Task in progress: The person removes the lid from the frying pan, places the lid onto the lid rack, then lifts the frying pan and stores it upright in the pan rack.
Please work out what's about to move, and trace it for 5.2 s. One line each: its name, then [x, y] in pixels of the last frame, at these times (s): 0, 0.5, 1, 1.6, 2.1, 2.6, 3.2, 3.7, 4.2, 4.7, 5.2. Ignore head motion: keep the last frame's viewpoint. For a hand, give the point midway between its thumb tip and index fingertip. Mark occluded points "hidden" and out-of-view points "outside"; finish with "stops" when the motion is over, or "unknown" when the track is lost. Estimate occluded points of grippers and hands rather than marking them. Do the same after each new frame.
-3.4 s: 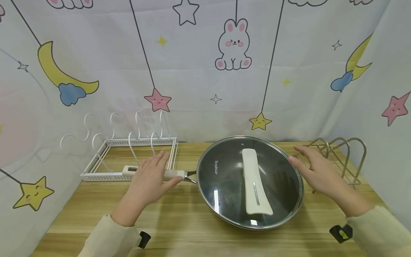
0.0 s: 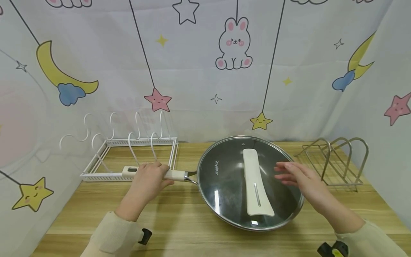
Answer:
right hand: [276, 162] [272, 164] [271, 165] [270, 168] [267, 171] [263, 174] [262, 176] [256, 180] [254, 180] [250, 177] [246, 180]

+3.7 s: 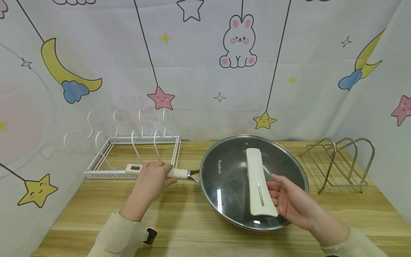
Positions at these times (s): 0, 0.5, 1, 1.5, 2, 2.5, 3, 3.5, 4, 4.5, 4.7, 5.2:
right hand: [259, 180] [258, 180] [254, 177] [250, 179] [249, 178] [248, 176] stops

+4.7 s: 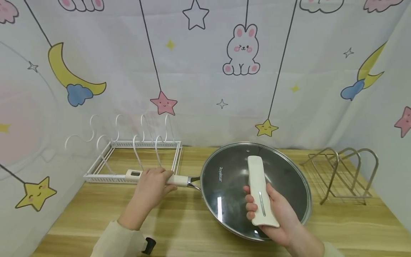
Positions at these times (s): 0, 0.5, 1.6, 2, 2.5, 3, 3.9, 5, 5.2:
glass lid with white handle: [256, 191] [256, 191] [256, 190] [258, 188] [261, 187] [263, 187] [269, 183] [276, 181] [277, 181]
right hand: [252, 183] [252, 182] [252, 181] [252, 181] [254, 181] [256, 181] [261, 178] [268, 176] [269, 176]

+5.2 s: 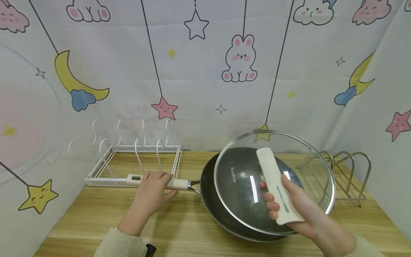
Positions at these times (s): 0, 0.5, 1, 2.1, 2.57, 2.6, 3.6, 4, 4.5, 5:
glass lid with white handle: [274, 182] [276, 182] [279, 182] [286, 180] [288, 179] [289, 179] [295, 179] [299, 179] [303, 178] [305, 177]
left hand: [173, 183] [173, 182] [176, 182] [180, 181] [182, 181] [183, 181] [190, 184] [194, 184] [198, 183] [202, 183]
right hand: [266, 177] [268, 177] [270, 178] [277, 177] [279, 176] [279, 176] [286, 176] [289, 177] [292, 177] [294, 176]

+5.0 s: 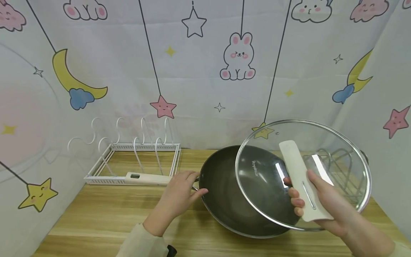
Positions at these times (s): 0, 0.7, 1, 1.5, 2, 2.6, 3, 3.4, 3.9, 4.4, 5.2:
glass lid with white handle: [302, 175] [311, 175] [313, 175] [318, 173] [324, 173] [331, 172] [334, 171] [339, 171] [345, 171] [351, 172] [358, 170]
left hand: [201, 181] [205, 181] [209, 181] [213, 177] [215, 174] [221, 173] [224, 172] [230, 172] [236, 174] [241, 174] [249, 174]
right hand: [292, 173] [298, 173] [301, 173] [304, 172] [308, 173] [314, 171] [316, 170] [320, 171] [327, 172] [333, 172] [341, 171]

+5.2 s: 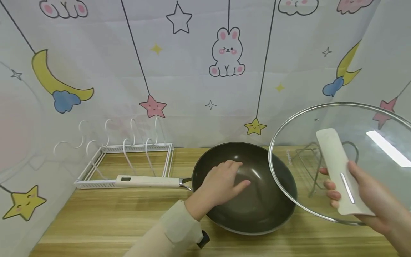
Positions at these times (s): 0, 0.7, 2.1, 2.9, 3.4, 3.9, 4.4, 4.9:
glass lid with white handle: [347, 163] [354, 162] [370, 160] [375, 159] [381, 158] [382, 157] [387, 157] [391, 156]
left hand: [241, 172] [250, 174] [267, 179] [277, 180] [284, 180] [289, 179] [293, 177] [304, 178]
right hand: [330, 165] [336, 165] [354, 163] [361, 163] [368, 163] [372, 163] [376, 164] [381, 163]

